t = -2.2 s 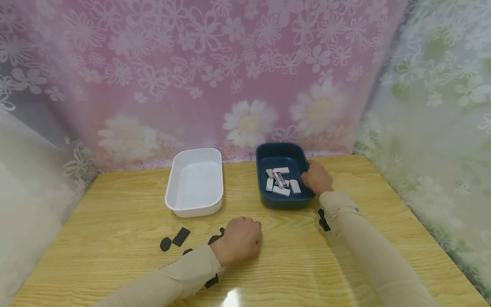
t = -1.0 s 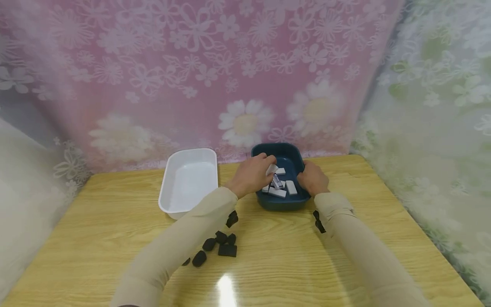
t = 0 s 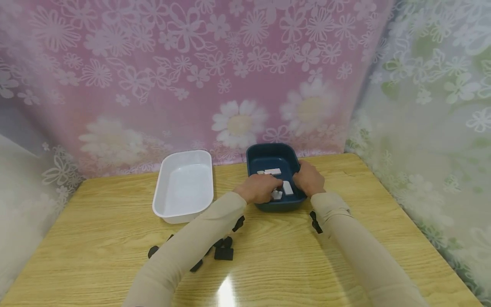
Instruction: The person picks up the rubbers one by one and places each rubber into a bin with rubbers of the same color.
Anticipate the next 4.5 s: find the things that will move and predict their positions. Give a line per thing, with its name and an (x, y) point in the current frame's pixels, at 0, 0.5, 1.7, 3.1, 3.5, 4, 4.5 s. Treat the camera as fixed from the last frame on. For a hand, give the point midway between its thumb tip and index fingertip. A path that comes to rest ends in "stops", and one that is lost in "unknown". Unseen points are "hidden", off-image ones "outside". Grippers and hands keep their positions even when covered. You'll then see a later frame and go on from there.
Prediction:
left hand: (282, 195) (281, 189) (202, 169) (165, 181) (167, 183) stops
right hand: (304, 168) (304, 167) (272, 153) (209, 170) (209, 176) (215, 209) (230, 241)

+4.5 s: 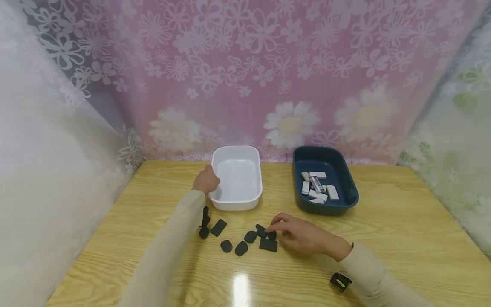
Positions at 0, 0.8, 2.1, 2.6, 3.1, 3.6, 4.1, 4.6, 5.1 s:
small rounded black rubber: (272, 235) (273, 237) (240, 174) (233, 178) (230, 183) stops
right hand: (278, 234) (276, 236) (243, 175) (237, 178) (235, 183) (236, 184) (255, 192) (262, 240) (265, 248)

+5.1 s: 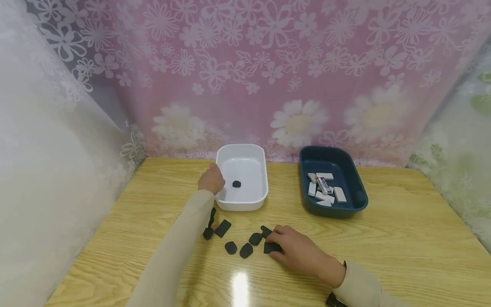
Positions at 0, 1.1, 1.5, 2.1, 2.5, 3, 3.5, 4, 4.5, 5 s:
rectangular black rubber: (272, 248) (263, 188) (240, 183) (237, 188) (239, 188) stops
bottle-shaped black rubber: (266, 231) (266, 231) (266, 231) (266, 231) (266, 231) (266, 231) (266, 231) (267, 232) (268, 231) (264, 205)
right hand: (273, 249) (264, 191) (245, 186) (243, 191) (243, 192) (254, 188) (270, 229) (272, 233) (271, 232) (268, 208)

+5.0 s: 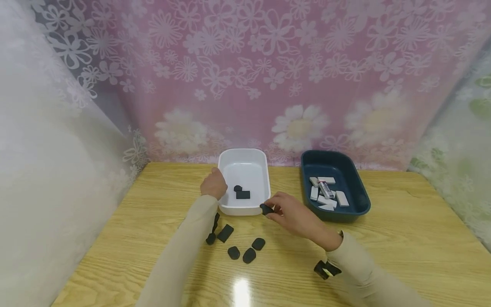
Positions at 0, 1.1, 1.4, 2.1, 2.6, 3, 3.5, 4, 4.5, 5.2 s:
bottle-shaped black rubber: (266, 209) (245, 180) (244, 183) stops
oval black rubber: (259, 244) (259, 244) (259, 244) (259, 244) (259, 244) (259, 244) (258, 244) (258, 244) (252, 210) (235, 191)
right hand: (271, 213) (249, 183) (250, 185) (249, 184) (261, 184) (265, 235) (266, 245) (262, 242) (256, 211) (240, 192)

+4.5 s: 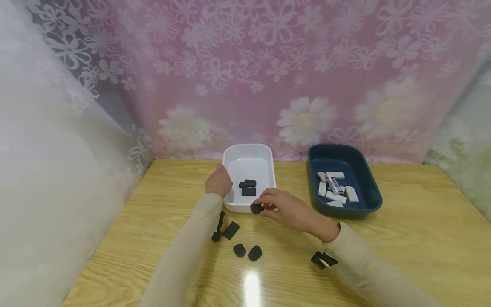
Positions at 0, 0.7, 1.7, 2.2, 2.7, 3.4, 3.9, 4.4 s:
oval black rubber: (257, 208) (240, 188) (234, 192) stops
oval black rubber: (255, 252) (255, 252) (255, 252) (255, 252) (255, 252) (255, 252) (252, 193) (251, 172)
right hand: (261, 209) (245, 189) (239, 193) (256, 196) (262, 251) (259, 252) (258, 195) (256, 174)

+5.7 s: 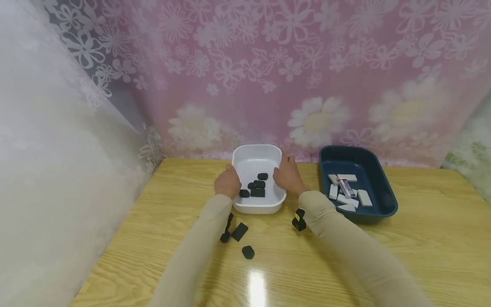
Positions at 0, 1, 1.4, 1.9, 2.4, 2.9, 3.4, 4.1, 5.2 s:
rectangular black rubber: (239, 231) (242, 226) (242, 226) (240, 181) (246, 173) (247, 177) (248, 182) stops
round black rubber: (225, 237) (225, 237) (225, 237) (225, 237) (225, 237) (225, 237) (225, 237) (225, 232) (229, 179)
left hand: (239, 177) (244, 227) (246, 228) (245, 188) (250, 174) (253, 177) (250, 172) (236, 230) (237, 183)

